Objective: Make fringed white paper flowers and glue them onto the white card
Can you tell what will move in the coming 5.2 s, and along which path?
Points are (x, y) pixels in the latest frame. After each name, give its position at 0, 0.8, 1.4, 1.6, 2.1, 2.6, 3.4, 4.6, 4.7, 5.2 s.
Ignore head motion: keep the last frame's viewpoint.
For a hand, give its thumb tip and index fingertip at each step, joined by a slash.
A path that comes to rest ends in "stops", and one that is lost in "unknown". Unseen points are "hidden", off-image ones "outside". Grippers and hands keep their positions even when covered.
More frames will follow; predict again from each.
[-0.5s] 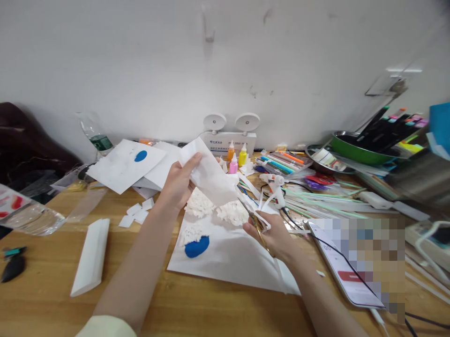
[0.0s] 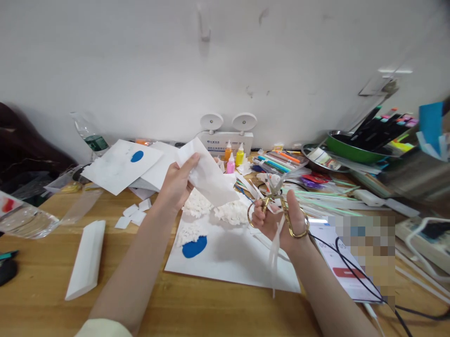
folded white tissue paper: (207, 174) (215, 179) (216, 180) (216, 180) (209, 175) (209, 174) (212, 176) (210, 175) (210, 175) (213, 176)
gold-handled scissors: (274, 201) (263, 204) (262, 198) (269, 197) (266, 211) (252, 215) (252, 218) stops
thin white paper strip: (274, 257) (268, 269) (262, 271) stops
left hand: (201, 154)/(206, 152) (208, 159)/(212, 160) (210, 160)/(213, 161) (210, 159)/(213, 161) (203, 154)/(208, 153) (202, 153)/(208, 152) (205, 155)/(210, 155) (203, 154)/(210, 154) (203, 154)/(210, 154) (208, 157)/(212, 160)
right hand: (289, 190)/(257, 208) (252, 206)/(253, 205) (249, 210)/(263, 199) (253, 205)/(271, 190) (254, 211)/(256, 203) (243, 220)/(246, 218) (241, 221)/(245, 220) (239, 221)/(255, 234) stops

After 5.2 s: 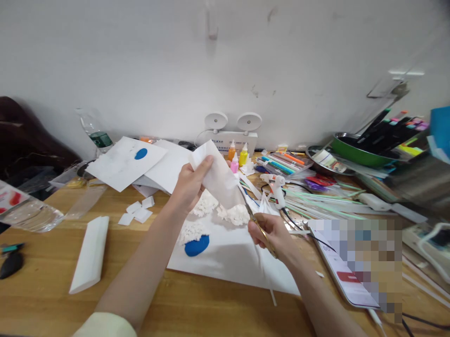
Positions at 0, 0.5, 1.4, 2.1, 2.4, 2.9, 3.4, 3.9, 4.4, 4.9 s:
folded white tissue paper: (219, 175) (226, 184) (225, 183) (233, 190) (234, 190) (233, 190) (235, 194) (235, 192) stops
gold-handled scissors: (254, 219) (256, 220) (256, 220) (261, 219) (263, 219) (262, 220) (262, 221) (261, 218) stops
left hand: (214, 156)/(217, 158) (225, 163)/(228, 165) (223, 162)/(227, 163) (233, 167)/(235, 166) (236, 172)/(236, 170) (243, 189)/(237, 176) (244, 194)/(241, 182) (248, 195)/(241, 183) (239, 175)/(241, 179) (238, 174)/(241, 181)
right hand: (246, 222)/(258, 235) (249, 223)/(251, 231) (246, 221)/(257, 234) (250, 222)/(258, 233) (253, 220)/(259, 233) (254, 225)/(253, 230) (260, 225)/(258, 234) (253, 220)/(258, 231) (254, 218)/(260, 231) (250, 219)/(260, 231)

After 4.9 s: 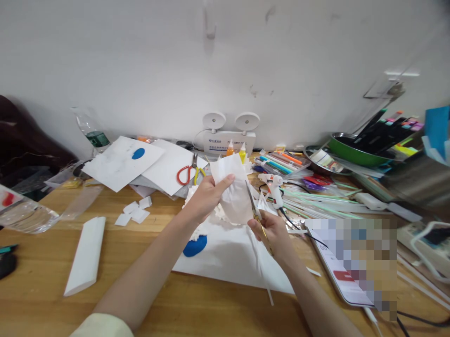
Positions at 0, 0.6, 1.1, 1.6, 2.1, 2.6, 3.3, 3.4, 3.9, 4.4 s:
folded white tissue paper: (233, 190) (233, 190) (236, 194) (240, 197) (241, 197) (240, 198) (242, 206) stops
left hand: (235, 174)/(239, 181) (235, 172)/(237, 182) (240, 178)/(244, 184) (245, 184)/(247, 192) (242, 178)/(250, 185) (243, 178)/(248, 181) (248, 186)/(251, 197) (249, 186)/(251, 197) (248, 183)/(251, 191) (246, 183)/(250, 191)

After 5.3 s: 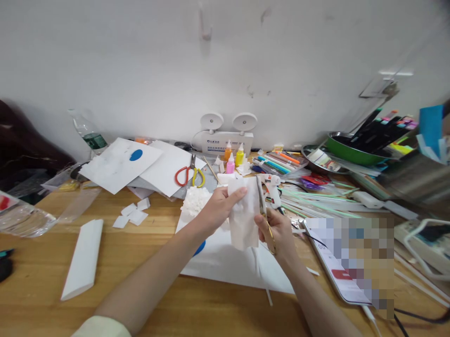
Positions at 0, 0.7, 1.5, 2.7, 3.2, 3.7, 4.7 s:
folded white tissue paper: (243, 211) (210, 177) (211, 176) (210, 177) (211, 176) (214, 180) (222, 192)
gold-handled scissors: (264, 215) (258, 212) (251, 219) (250, 219) (250, 219) (251, 221) (254, 228)
left hand: (247, 188)/(251, 198) (202, 155)/(214, 151) (200, 154)/(211, 149) (199, 153)/(210, 147) (199, 152)/(210, 147) (204, 155)/(215, 151) (217, 165)/(228, 163)
right hand: (252, 214)/(263, 230) (246, 218)/(253, 221) (239, 228)/(252, 230) (239, 229)/(255, 235) (238, 228)/(256, 235) (245, 230)/(251, 235) (258, 237)/(251, 244)

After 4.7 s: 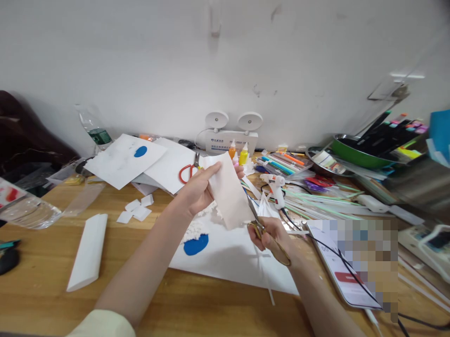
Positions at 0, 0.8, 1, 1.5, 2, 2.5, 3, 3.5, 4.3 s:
folded white tissue paper: (227, 190) (231, 182) (230, 180) (229, 181) (229, 181) (229, 181) (229, 180) (233, 182) (237, 188)
gold-handled scissors: (259, 227) (264, 222) (262, 219) (257, 218) (258, 218) (258, 216) (258, 215) (261, 218) (262, 216)
left hand: (223, 163)/(234, 162) (243, 191)/(242, 178) (242, 189)/(240, 178) (244, 191)/(240, 175) (238, 172)/(243, 170) (235, 171)/(246, 170) (235, 171)/(246, 169) (237, 174)/(249, 171) (244, 179)/(255, 175)
right hand: (263, 236)/(255, 243) (266, 223)/(256, 235) (259, 223)/(253, 233) (252, 222)/(251, 231) (251, 221)/(257, 234) (250, 220)/(259, 233) (249, 221)/(257, 232) (256, 221)/(256, 232) (253, 218)/(257, 230)

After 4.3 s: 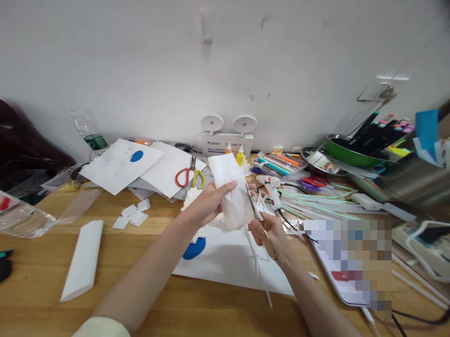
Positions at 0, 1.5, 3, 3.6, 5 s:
folded white tissue paper: (232, 191) (237, 194) (243, 198) (243, 198) (246, 208)
left hand: (238, 181)/(249, 177) (244, 184)/(253, 180) (247, 186)/(256, 190) (247, 186)/(257, 186) (252, 191)/(259, 193)
right hand: (249, 220)/(253, 232) (251, 219)/(260, 231) (253, 216)/(261, 228) (250, 215)/(261, 229) (254, 215)/(265, 231)

